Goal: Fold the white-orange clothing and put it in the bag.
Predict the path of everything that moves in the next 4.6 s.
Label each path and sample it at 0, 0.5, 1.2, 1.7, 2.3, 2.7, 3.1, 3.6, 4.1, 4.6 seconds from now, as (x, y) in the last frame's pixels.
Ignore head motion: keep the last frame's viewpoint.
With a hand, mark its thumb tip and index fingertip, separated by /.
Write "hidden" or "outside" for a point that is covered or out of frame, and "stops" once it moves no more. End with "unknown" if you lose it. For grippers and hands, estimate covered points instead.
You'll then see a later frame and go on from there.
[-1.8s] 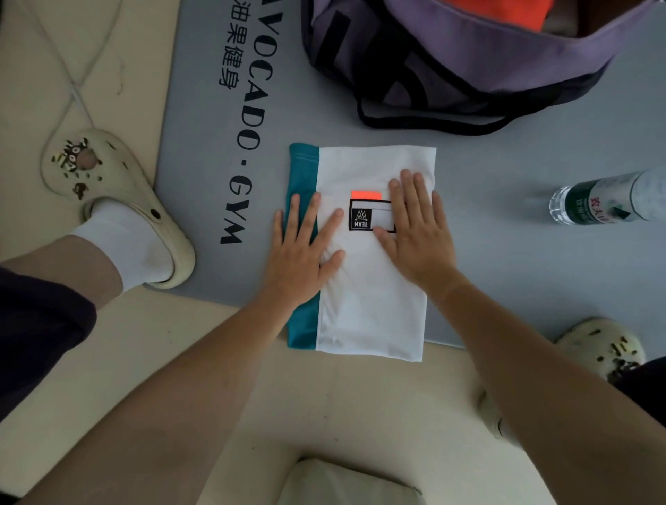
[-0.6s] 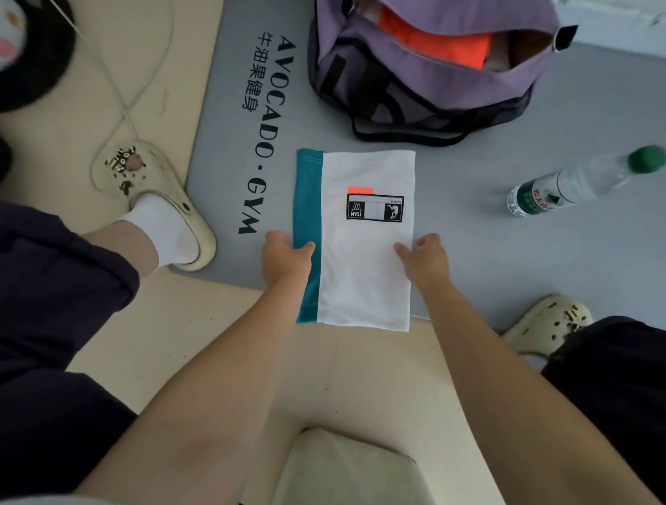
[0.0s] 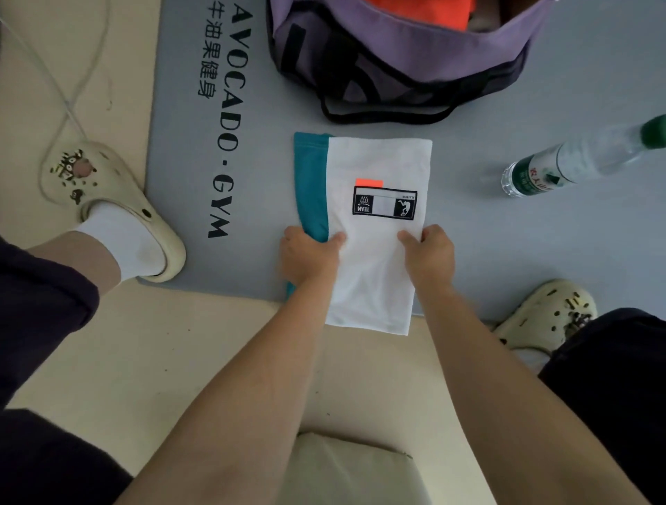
white and teal garment: (361, 233) (360, 234) (354, 211) (351, 199) (349, 180) (357, 209) (353, 200) stops
left hand: (342, 233)/(309, 238) (337, 228)/(326, 224) (305, 215)/(280, 186) (303, 206)/(303, 171) (300, 169)/(297, 157) (298, 170)/(309, 163) (307, 186)/(299, 181) (296, 229)/(280, 234) (337, 234)/(340, 245) (339, 240)/(344, 258)
right hand: (405, 231)/(417, 241) (407, 242)/(415, 254) (415, 221)/(429, 204) (409, 219)/(410, 184) (410, 175)/(411, 156) (425, 176)/(429, 170) (399, 183)/(415, 183) (395, 226)/(427, 230) (384, 242)/(384, 254) (398, 235)/(409, 249)

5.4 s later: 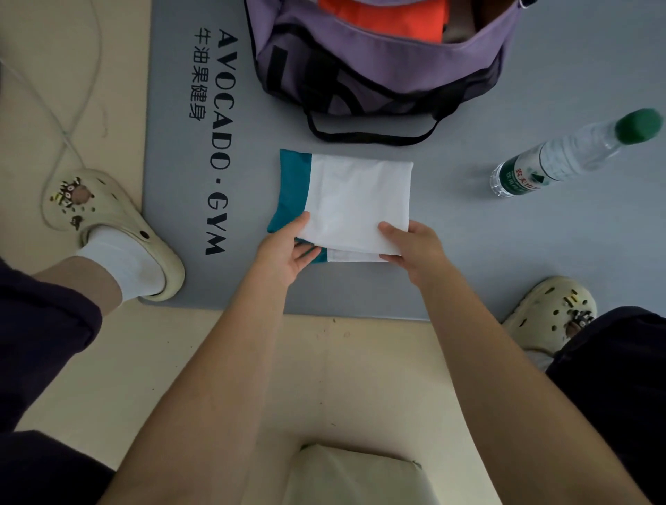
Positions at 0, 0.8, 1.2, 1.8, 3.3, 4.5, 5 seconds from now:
white and teal garment: (346, 206) (342, 207) (341, 205) (341, 205) (332, 228) (335, 236) outside
left hand: (313, 220)/(308, 223) (313, 230)/(300, 225) (305, 227)/(294, 234) (314, 206)/(293, 224) (285, 190)/(283, 203) (324, 232)/(312, 238) (341, 51)/(331, 37)
right hand: (381, 224)/(384, 226) (387, 239)/(403, 249) (374, 244)/(395, 258) (378, 228)/(399, 249) (377, 205)/(393, 220) (364, 234)/(373, 244) (444, 30)/(434, 28)

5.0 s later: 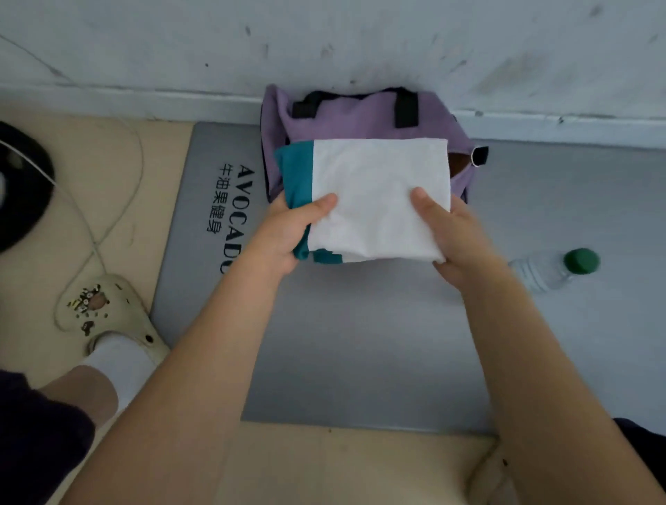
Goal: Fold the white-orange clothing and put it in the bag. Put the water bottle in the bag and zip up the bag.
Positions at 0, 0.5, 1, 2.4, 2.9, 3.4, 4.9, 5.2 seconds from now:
white and teal garment: (366, 200) (373, 141) (373, 146) (370, 387) stops
purple duffel bag: (366, 130) (366, 130) (371, 138) (366, 363) (346, 336) (353, 334) (353, 334) (348, 327)
water bottle with green cap: (549, 271) (549, 271) (549, 271) (549, 271) (530, 277) (638, 263) (400, 348) (392, 375)
left hand: (335, 203)/(327, 189) (348, 145)/(334, 133) (346, 163)/(313, 141) (352, 316)/(340, 290) (496, 316)/(501, 330) outside/(604, 260) (322, 346)/(291, 386) (326, 356)/(331, 389)
right hand: (413, 192)/(407, 188) (402, 139)/(404, 144) (392, 174)/(428, 182) (516, 299)/(520, 299) (545, 261)/(552, 259) unknown

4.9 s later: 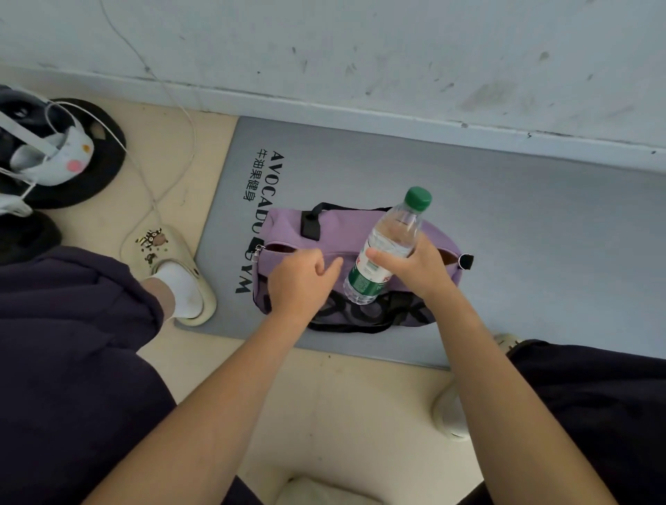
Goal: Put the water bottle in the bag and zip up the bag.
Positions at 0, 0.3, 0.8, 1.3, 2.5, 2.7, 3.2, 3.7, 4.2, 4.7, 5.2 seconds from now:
water bottle with green cap: (386, 248) (379, 256) (374, 262) (365, 278) (352, 305) (358, 305) stops
left hand: (334, 259)/(312, 278) (334, 280)/(336, 305) (332, 294)/(331, 306) (336, 261)/(330, 275) (293, 257)/(268, 244) (289, 260)/(285, 264) (276, 245)/(272, 244) (270, 250)/(271, 252) (264, 249)/(264, 250) (270, 254)/(272, 254) (269, 248)/(270, 250)
right hand: (369, 253)/(377, 235) (359, 268)/(373, 242) (354, 282)/(367, 252) (347, 296)/(360, 264) (332, 293)/(352, 268) (305, 273)/(321, 267) (279, 249)/(277, 252) (260, 270)/(280, 251) (270, 258)/(270, 250) (268, 268)/(272, 255) (285, 251)/(281, 243)

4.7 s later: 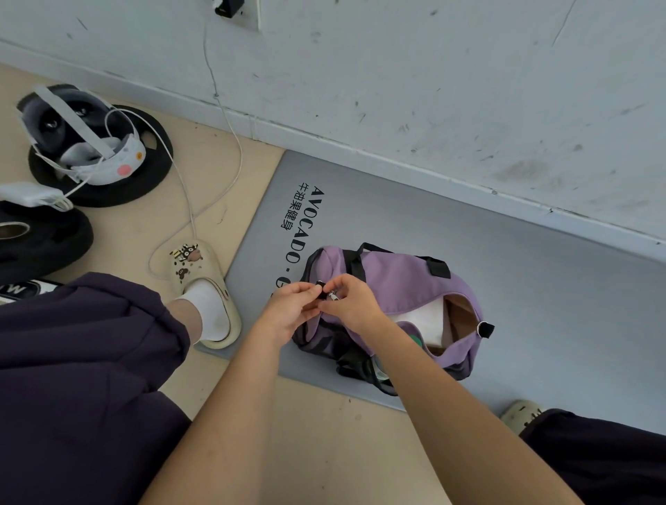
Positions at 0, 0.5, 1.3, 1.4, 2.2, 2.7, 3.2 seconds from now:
left hand: (319, 288)/(322, 289) (319, 282)/(320, 284) (401, 284)/(389, 272) (428, 303)/(411, 290) (391, 307)/(386, 308) (393, 306)/(387, 308) (404, 296)/(396, 297)
right hand: (319, 303)/(324, 290) (339, 288)/(334, 279) (418, 300)/(424, 313) (421, 304)/(418, 312) (450, 318)/(451, 335) (429, 316)/(431, 329) (513, 320)/(521, 328)

